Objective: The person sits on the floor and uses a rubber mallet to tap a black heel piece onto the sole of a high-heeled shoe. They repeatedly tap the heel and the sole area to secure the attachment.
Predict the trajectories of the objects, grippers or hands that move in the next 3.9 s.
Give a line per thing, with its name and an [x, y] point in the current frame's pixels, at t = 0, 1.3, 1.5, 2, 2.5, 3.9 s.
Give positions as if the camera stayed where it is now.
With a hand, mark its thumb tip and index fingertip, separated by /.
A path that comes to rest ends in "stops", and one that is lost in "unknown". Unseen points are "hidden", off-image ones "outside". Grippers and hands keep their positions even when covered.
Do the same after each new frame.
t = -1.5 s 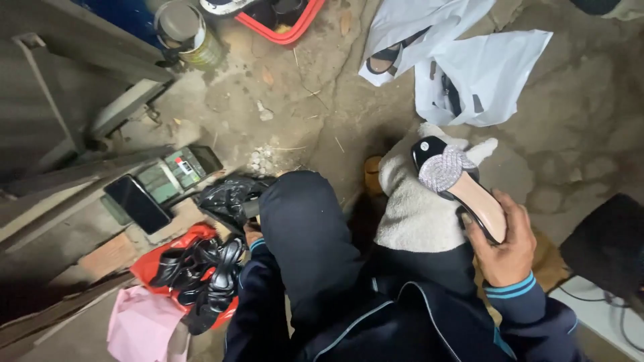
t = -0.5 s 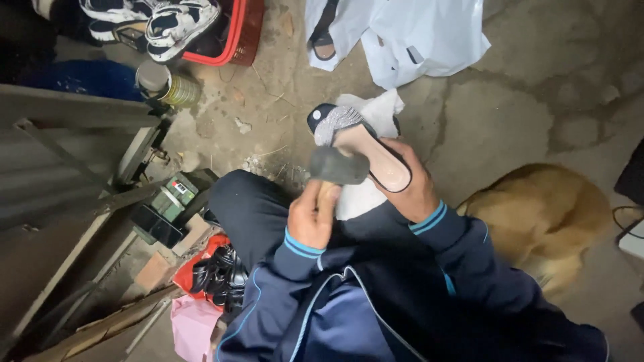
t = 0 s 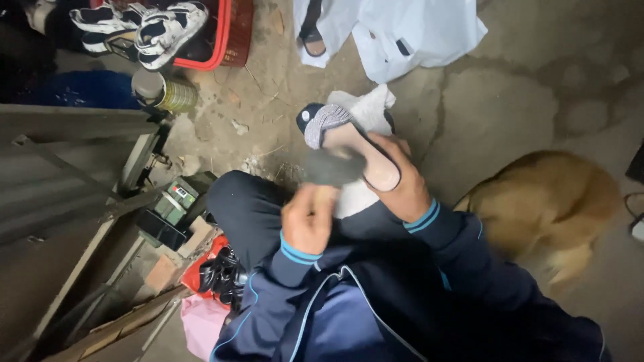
high-heeled sandal with sparkly strap: [349, 142] [336, 141] [337, 137] [341, 139] [352, 152] [345, 145]
rubber mallet with wooden handle: [332, 171] [355, 200] [348, 205] [350, 190] [333, 158] [373, 195]
left hand: [321, 195]/[320, 194] [341, 219]/[345, 228] [345, 220]/[344, 228] [351, 207]/[333, 230] [334, 188]/[331, 191] [359, 210]/[360, 195]
right hand: [362, 172]/[371, 134] [355, 175]/[364, 145] [348, 177]/[361, 157] [357, 173]/[367, 166] [361, 170]/[370, 169] [381, 166]/[368, 138]

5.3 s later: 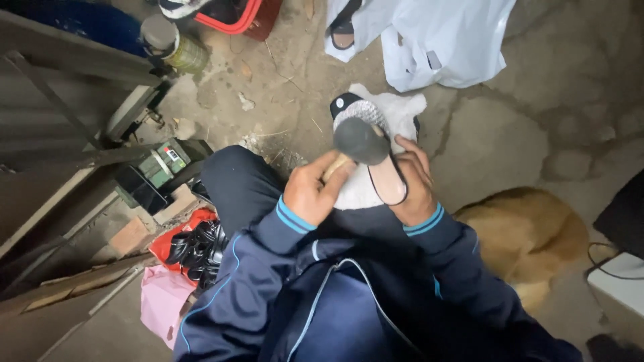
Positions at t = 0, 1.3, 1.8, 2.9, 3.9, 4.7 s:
high-heeled sandal with sparkly strap: [374, 149] [375, 138] [380, 142] [375, 143] [368, 136] [380, 145]
rubber mallet with wooden handle: [358, 144] [404, 226] [362, 187] [356, 138] [381, 185] [365, 185]
left hand: [352, 166]/[348, 162] [380, 233]/[384, 208] [358, 205]/[350, 214] [350, 167]/[345, 164] [375, 207]/[371, 192] [360, 204]/[355, 201]
right hand: [374, 170]/[387, 166] [384, 178]/[394, 167] [381, 172]/[397, 156] [378, 172]/[391, 165] [378, 174]/[397, 153] [382, 172]/[397, 160]

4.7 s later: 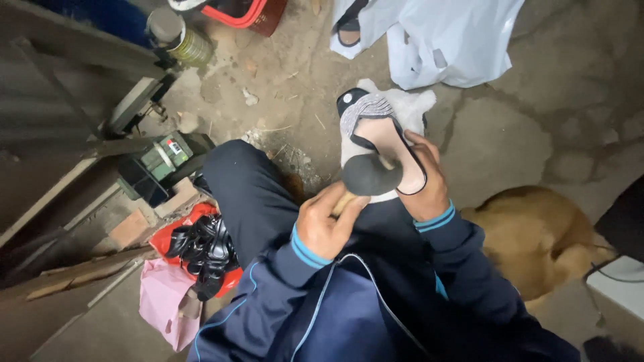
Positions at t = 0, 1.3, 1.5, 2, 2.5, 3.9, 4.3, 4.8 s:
high-heeled sandal with sparkly strap: [383, 139] [419, 150] [422, 155] [426, 165] [423, 164] [417, 163] [399, 145] [401, 145]
rubber mallet with wooden handle: [368, 178] [358, 146] [344, 129] [343, 128] [363, 118] [343, 135] [316, 122] [361, 150]
left hand: [362, 197]/[358, 194] [347, 173]/[342, 182] [340, 154]/[338, 157] [339, 155]/[339, 153] [355, 143]/[350, 120] [336, 158]/[334, 161] [325, 150]/[327, 161] [349, 173]/[353, 169]
right hand: [385, 166]/[400, 154] [410, 191]/[437, 169] [413, 187]/[449, 153] [429, 204]/[448, 159] [431, 203]/[445, 158] [417, 195]/[439, 156] [400, 180]/[422, 141] [396, 171]/[422, 137]

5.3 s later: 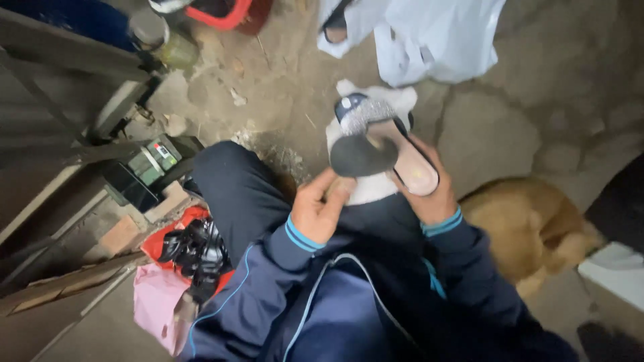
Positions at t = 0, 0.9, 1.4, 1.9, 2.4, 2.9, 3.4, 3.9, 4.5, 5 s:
high-heeled sandal with sparkly strap: [390, 142] [363, 122] [360, 121] [364, 129] [361, 129] [390, 107] [371, 109] [375, 105] [378, 111] [372, 116]
rubber mallet with wooden handle: [360, 159] [361, 175] [363, 153] [348, 124] [352, 143] [354, 142] [346, 153] [357, 149] [354, 143] [334, 139]
left hand: [347, 181]/[349, 174] [349, 196]/[345, 193] [353, 179]/[344, 194] [341, 154]/[339, 157] [345, 169]/[344, 177] [346, 174]/[346, 159] [344, 174]/[335, 149] [346, 166]/[338, 140] [343, 169]/[339, 142] [330, 165]/[330, 155]
right hand: [388, 171]/[411, 133] [365, 160]/[387, 125] [369, 153]/[382, 137] [368, 150]/[380, 147] [393, 187]/[412, 157] [391, 164]/[432, 128] [376, 159]/[403, 121] [382, 152]/[396, 116] [383, 156]/[395, 142] [386, 159]/[394, 143]

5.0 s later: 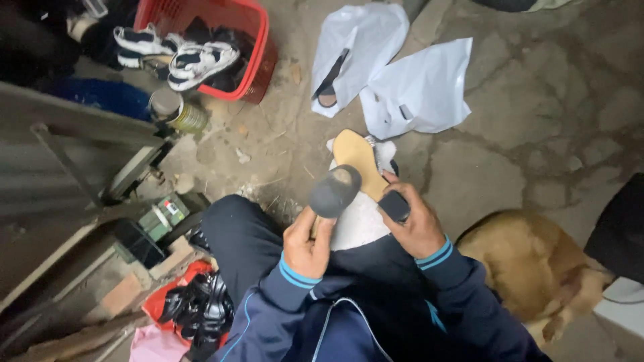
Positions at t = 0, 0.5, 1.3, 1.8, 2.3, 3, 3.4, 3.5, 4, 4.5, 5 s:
high-heeled sandal with sparkly strap: [365, 173] [375, 181] [391, 197] [395, 199] [392, 197] [393, 200] [392, 203] [388, 202] [378, 194] [373, 193] [367, 187]
rubber mallet with wooden handle: [333, 194] [331, 191] [343, 197] [340, 195] [335, 193] [333, 182] [336, 177] [328, 170] [327, 159] [319, 155] [346, 175]
left hand: [330, 217]/[330, 208] [331, 213]/[329, 210] [342, 217]/[335, 220] [341, 217]/[323, 234] [335, 217]/[333, 220] [330, 206]/[327, 194] [332, 199]/[330, 193] [328, 192]/[327, 182] [324, 182]/[322, 172] [319, 179]/[316, 173] [341, 199]/[335, 190]
right hand: [380, 210]/[386, 196] [390, 217]/[393, 204] [409, 233]/[411, 219] [413, 234]/[415, 224] [410, 233]/[413, 220] [411, 235]/[410, 200] [411, 236]/[408, 200] [409, 234]/[405, 198] [395, 219]/[389, 186] [390, 215]/[382, 186] [381, 209]/[380, 187]

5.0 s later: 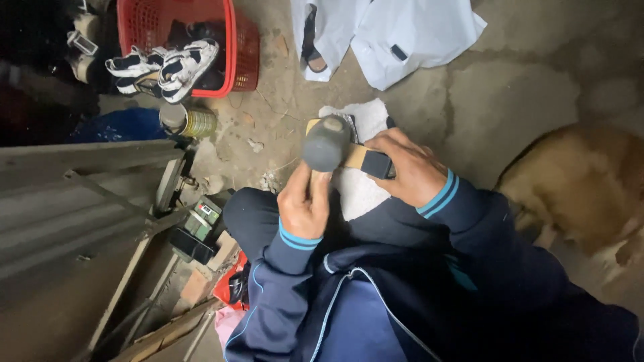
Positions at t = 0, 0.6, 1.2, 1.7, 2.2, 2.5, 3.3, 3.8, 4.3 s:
high-heeled sandal with sparkly strap: [353, 153] [348, 152] [349, 151] [347, 145] [358, 131] [358, 127] [363, 128] [361, 123] [368, 126]
rubber mallet with wooden handle: [326, 147] [352, 142] [359, 137] [336, 176] [351, 174] [347, 175] [339, 174] [333, 162] [344, 168]
left hand: [326, 173]/[320, 164] [349, 164]/[336, 144] [348, 156]/[340, 134] [335, 196]/[325, 177] [343, 195]/[332, 175] [340, 197]/[330, 176] [337, 194]/[321, 168] [334, 189]/[333, 179] [345, 187]/[338, 170]
right hand: [374, 172]/[367, 148] [387, 176]/[387, 147] [387, 179]/[390, 150] [376, 176]/[384, 148] [382, 165]/[392, 138] [379, 165]/[391, 137] [372, 181]/[381, 134] [365, 183]/[377, 135] [363, 178]/[375, 134]

